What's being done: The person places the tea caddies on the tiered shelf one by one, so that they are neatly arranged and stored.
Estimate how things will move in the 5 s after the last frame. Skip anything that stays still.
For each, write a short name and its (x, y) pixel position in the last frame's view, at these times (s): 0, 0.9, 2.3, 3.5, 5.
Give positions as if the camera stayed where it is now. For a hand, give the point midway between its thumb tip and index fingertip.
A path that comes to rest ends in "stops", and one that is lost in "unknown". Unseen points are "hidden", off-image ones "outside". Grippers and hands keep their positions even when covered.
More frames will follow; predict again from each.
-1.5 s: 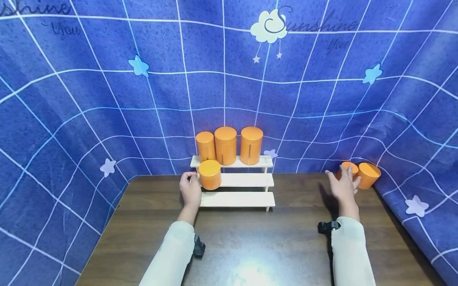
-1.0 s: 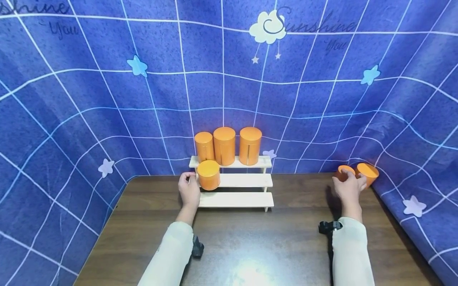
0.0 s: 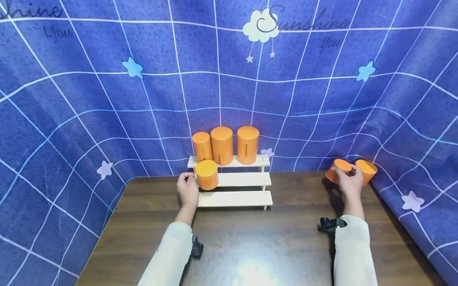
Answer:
small orange tea caddy: (339, 171) (337, 165) (325, 161) (304, 161) (284, 164)
right hand: (335, 166) (340, 158) (326, 154) (303, 159) (284, 163)

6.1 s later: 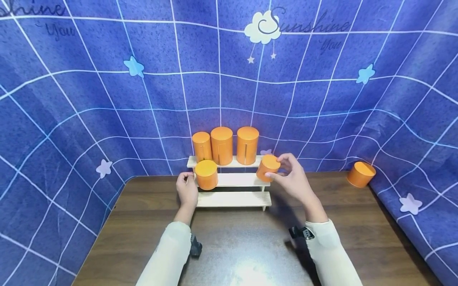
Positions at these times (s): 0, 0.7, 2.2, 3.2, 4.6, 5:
small orange tea caddy: (268, 168) (257, 171) (237, 182) (227, 177) (226, 173) (225, 173)
right hand: (268, 169) (256, 173) (236, 186) (225, 178) stops

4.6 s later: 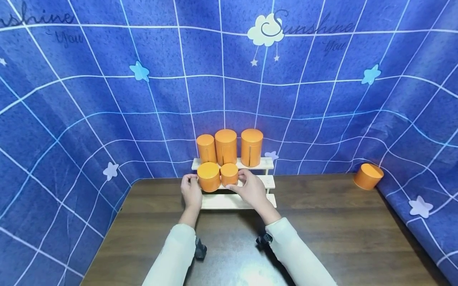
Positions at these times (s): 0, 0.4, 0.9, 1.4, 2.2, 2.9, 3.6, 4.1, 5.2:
right hand: (227, 181) (227, 181) (232, 183) (238, 186) (258, 179) (282, 168) (330, 159) (346, 157) (353, 172)

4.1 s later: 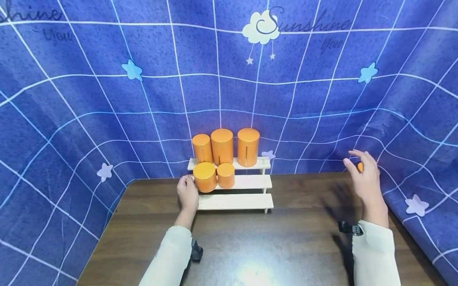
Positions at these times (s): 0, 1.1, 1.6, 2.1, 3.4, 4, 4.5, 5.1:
wide short orange tea caddy: (364, 174) (365, 174) (362, 179) (360, 184) (356, 168) (349, 165) (345, 163) (339, 162)
right hand: (343, 156) (350, 170) (354, 176) (361, 178) (351, 163) (343, 159) (341, 157) (336, 156)

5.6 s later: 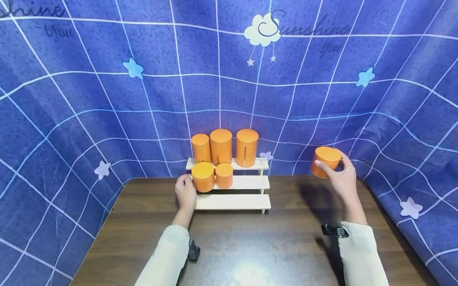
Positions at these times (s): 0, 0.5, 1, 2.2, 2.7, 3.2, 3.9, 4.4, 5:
wide short orange tea caddy: (326, 162) (317, 162) (303, 163) (275, 172) (267, 176) (259, 178) (251, 179) (248, 178) (247, 177)
right hand: (321, 156) (311, 156) (299, 159) (272, 169) (264, 174) (260, 178) (253, 181) (249, 178) (247, 181)

